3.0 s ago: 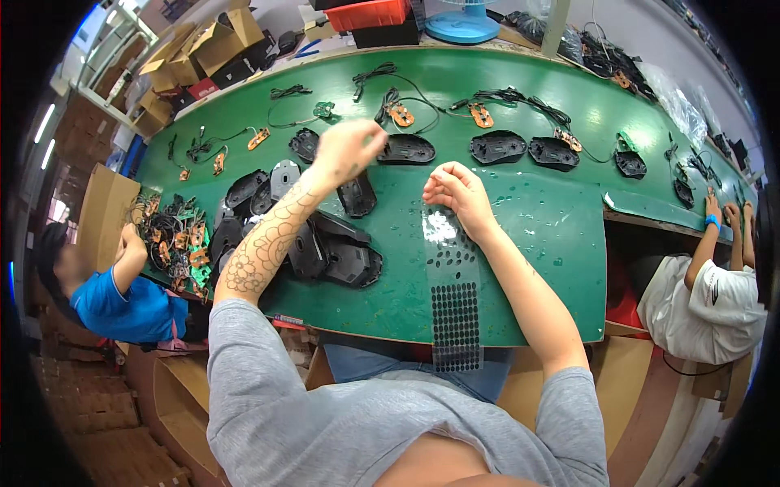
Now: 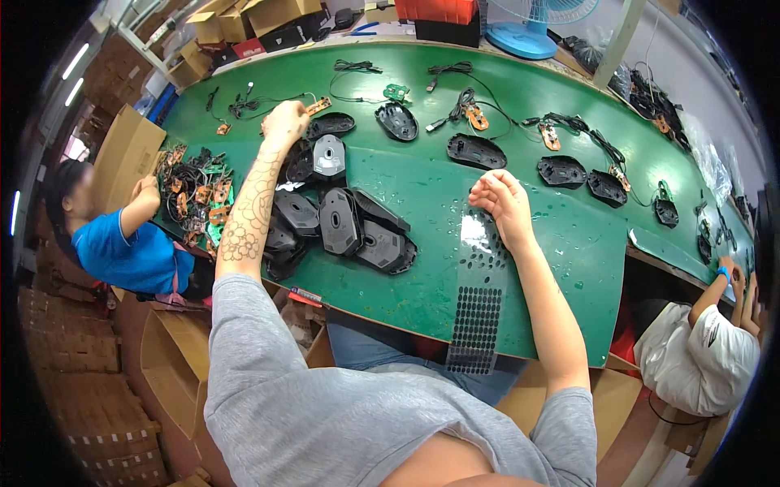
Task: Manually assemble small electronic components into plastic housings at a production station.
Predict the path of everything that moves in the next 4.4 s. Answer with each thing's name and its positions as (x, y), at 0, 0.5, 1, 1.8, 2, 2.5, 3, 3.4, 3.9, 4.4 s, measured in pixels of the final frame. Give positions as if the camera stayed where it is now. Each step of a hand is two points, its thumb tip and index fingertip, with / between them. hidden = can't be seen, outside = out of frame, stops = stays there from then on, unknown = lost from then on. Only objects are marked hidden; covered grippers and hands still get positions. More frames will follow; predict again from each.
black mouse shell: (281, 156) (281, 156) (279, 152) (284, 128) stops
black mouse shell: (328, 157) (328, 157) (328, 157) (328, 157) (324, 159) (245, 122) (241, 127) (232, 126) (229, 121) (225, 129)
left hand: (301, 119)/(299, 118) (277, 131)/(278, 125) (273, 154)/(269, 152) (317, 161)/(312, 135) (322, 179)/(327, 144) (228, 112)/(229, 118) (255, 131)/(250, 124) (238, 136)/(232, 128) (232, 124)/(218, 122) (289, 128)/(280, 121)

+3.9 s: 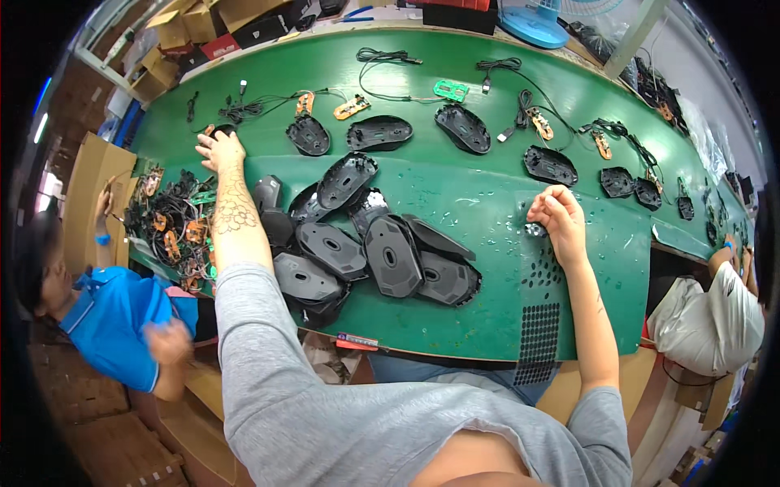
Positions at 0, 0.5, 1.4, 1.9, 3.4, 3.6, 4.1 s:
black mouse shell: (308, 135) (307, 136) (343, 140) stops
left hand: (229, 135)/(211, 134) (306, 136)/(292, 128) (467, 267)/(481, 224) (523, 328)/(546, 310) (508, 367)/(520, 363) (508, 368)/(520, 364) (514, 365)/(528, 361)
right hand: (548, 200)/(543, 198) (529, 198)/(523, 199) (504, 201)/(500, 201) (526, 201)/(527, 195) (526, 216)/(527, 206) stops

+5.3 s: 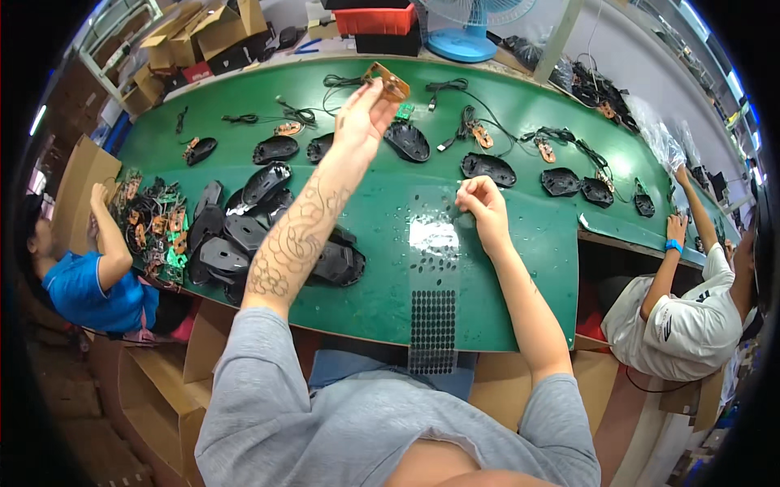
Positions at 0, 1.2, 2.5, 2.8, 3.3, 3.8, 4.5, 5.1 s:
orange circuit board with cable: (388, 83) (447, 203) (463, 198) (460, 192) (459, 197) (443, 207) (432, 215) (430, 215)
black mouse shell: (341, 235) (341, 235) (341, 235) (341, 235) (322, 199) (329, 196) stops
left hand: (376, 87)/(374, 86) (438, 214)/(436, 198) (431, 222)/(430, 177) (396, 205)/(404, 174) (410, 222)/(410, 218) (412, 224)/(412, 220) (411, 222)/(412, 215) (410, 219)/(410, 212)
right hand: (460, 199)/(468, 195) (464, 204)/(476, 204) (481, 195)/(490, 196) (478, 187)/(486, 188) (475, 193)/(485, 195) (459, 203)/(470, 203) (445, 212)/(458, 213) (443, 215)/(455, 215)

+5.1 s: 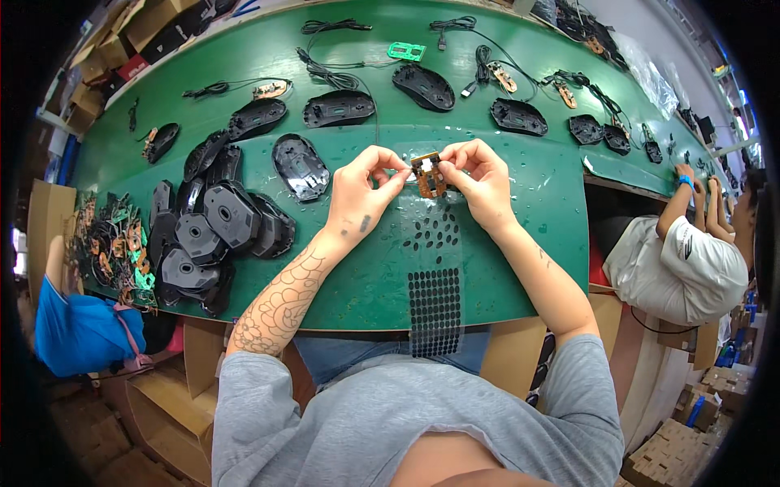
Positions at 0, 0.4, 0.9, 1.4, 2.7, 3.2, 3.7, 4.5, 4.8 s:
orange circuit board with cable: (429, 175) (425, 179) (361, 109) outside (365, 75) (351, 75) (377, 69) stops
black mouse shell: (205, 155) (205, 155) (205, 155) (205, 155) (205, 155) (205, 155) (205, 155) (180, 185) (182, 183)
left hand: (401, 181)/(401, 172) (405, 179)/(408, 169) (347, 119)/(348, 102) outside (349, 67)/(354, 63) (340, 64)/(350, 57) (214, 133)/(214, 130) (186, 161)/(176, 172) (272, 90)/(256, 96)
right hand: (444, 172)/(458, 171) (442, 177)/(456, 172) (445, 160)/(450, 150) (433, 159)/(434, 151) (423, 165)/(423, 158) (426, 166)/(426, 158) (429, 165)/(427, 158) (425, 167)/(422, 160) (422, 169)/(420, 162)

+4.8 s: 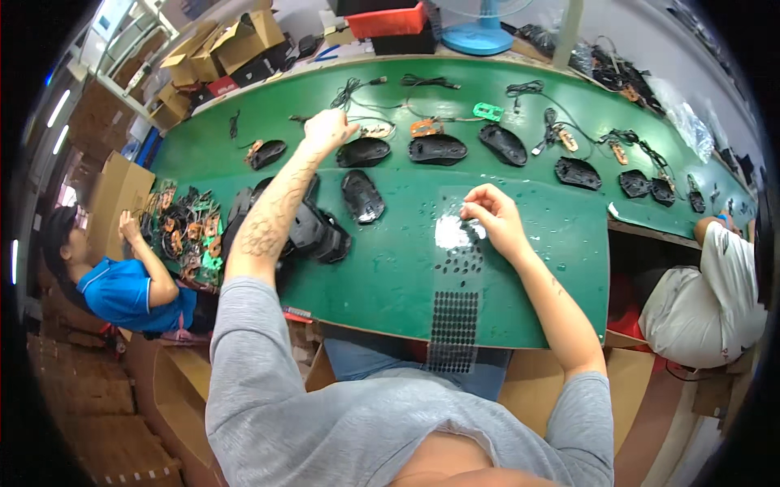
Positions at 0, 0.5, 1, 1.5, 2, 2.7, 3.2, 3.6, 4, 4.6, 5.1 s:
orange circuit board with cable: (375, 130) (384, 128) (375, 83) (441, 170) (419, 171) (412, 164) (291, 5) (349, 93) (415, 209) (404, 258) (396, 261)
left hand: (352, 127)/(338, 129) (378, 127)/(358, 131) (365, 82)/(356, 75) (435, 169)/(434, 156) (429, 179)/(425, 166) (418, 172)/(415, 157) (285, 20)/(278, 19) outside (402, 198)/(415, 191) (403, 258)/(416, 249) (386, 265)/(392, 258)
right hand: (468, 210)/(468, 204) (466, 211)/(465, 206) (467, 212)/(466, 207) (472, 214)/(470, 200) (451, 212)/(444, 198) (447, 212)/(441, 201) (445, 207)/(441, 197) stops

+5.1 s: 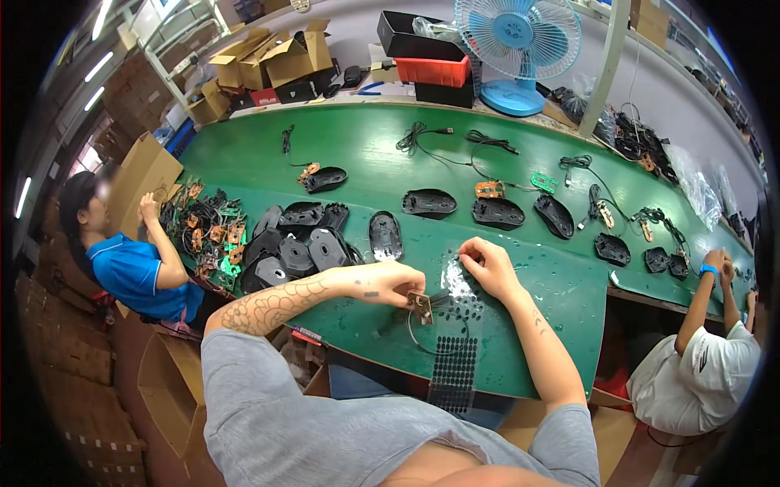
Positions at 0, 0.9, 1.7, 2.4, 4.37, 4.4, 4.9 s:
orange circuit board with cable: (420, 307) (334, 120) hidden hidden hidden hidden hidden
orange circuit board with cable: (310, 172) (310, 172) (310, 172) (310, 172) (318, 116) (322, 110) (425, 199)
black mouse shell: (385, 236) (385, 236) (385, 236) (366, 248) (354, 236) stops
left hand: (403, 307)/(409, 301) (324, 116)/(331, 102) (372, 260)/(383, 242) (371, 231)/(373, 221) (318, 126)/(314, 119) (326, 120)/(322, 112) (432, 195)/(437, 174)

